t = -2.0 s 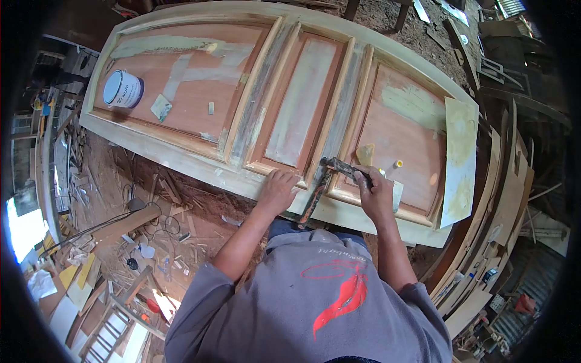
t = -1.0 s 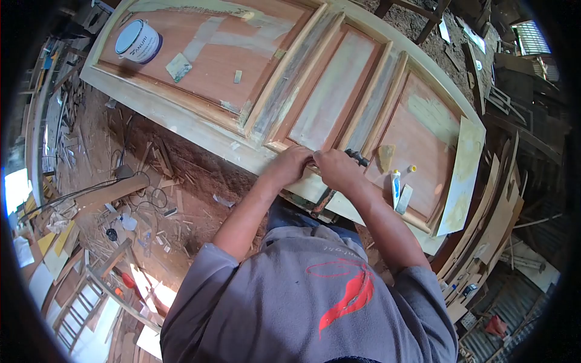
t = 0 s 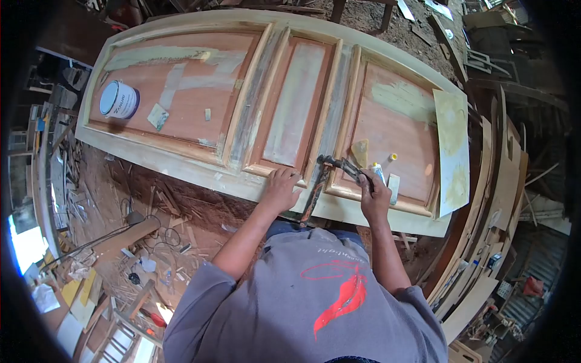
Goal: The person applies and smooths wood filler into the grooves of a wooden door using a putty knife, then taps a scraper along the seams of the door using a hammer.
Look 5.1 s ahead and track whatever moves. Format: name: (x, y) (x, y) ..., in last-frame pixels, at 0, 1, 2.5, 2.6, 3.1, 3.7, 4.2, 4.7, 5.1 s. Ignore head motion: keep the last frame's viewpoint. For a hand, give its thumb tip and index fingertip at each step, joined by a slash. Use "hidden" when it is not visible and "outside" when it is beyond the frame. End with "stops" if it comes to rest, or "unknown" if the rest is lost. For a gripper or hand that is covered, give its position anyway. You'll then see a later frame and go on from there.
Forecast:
black-handled metal scraper: (355, 172) (293, 176) (256, 172) (248, 175) (329, 185) (344, 209) (353, 212) (363, 198) (365, 187)
left hand: (300, 189)/(299, 176) (278, 195)/(274, 186) (241, 204)/(237, 195) (242, 201)/(238, 189) (256, 195)/(241, 172) (304, 190)/(298, 179) (309, 186)/(302, 179) (309, 186)/(302, 178) (300, 189)/(298, 179)
right hand: (361, 176)/(363, 171) (305, 188)/(291, 183) (269, 179)/(254, 179) (270, 181)/(254, 180) (330, 192)/(324, 181) (343, 217)/(342, 208) (352, 219)/(351, 210) (362, 204)/(360, 196) (365, 193)/(362, 187)

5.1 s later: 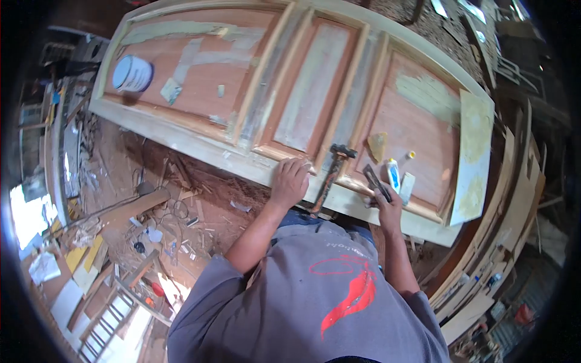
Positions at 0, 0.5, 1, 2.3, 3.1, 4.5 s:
ball-peen hammer with a rusty handle: (329, 180) (329, 180) (329, 180) (340, 176) (321, 165) (304, 150)
black-handled metal scraper: (377, 183) (363, 176) (316, 166) (271, 163) (274, 140) (267, 137)
left hand: (309, 177)/(307, 165) (268, 170)/(249, 151) (260, 171)/(248, 157) (283, 163)/(282, 151) (289, 133)/(281, 128) (281, 125)/(273, 123)
right hand: (376, 190)/(374, 183) (364, 183)/(361, 176) (315, 172)/(314, 165) (332, 183)/(342, 178) (313, 160)/(315, 169) (300, 139)/(293, 148)

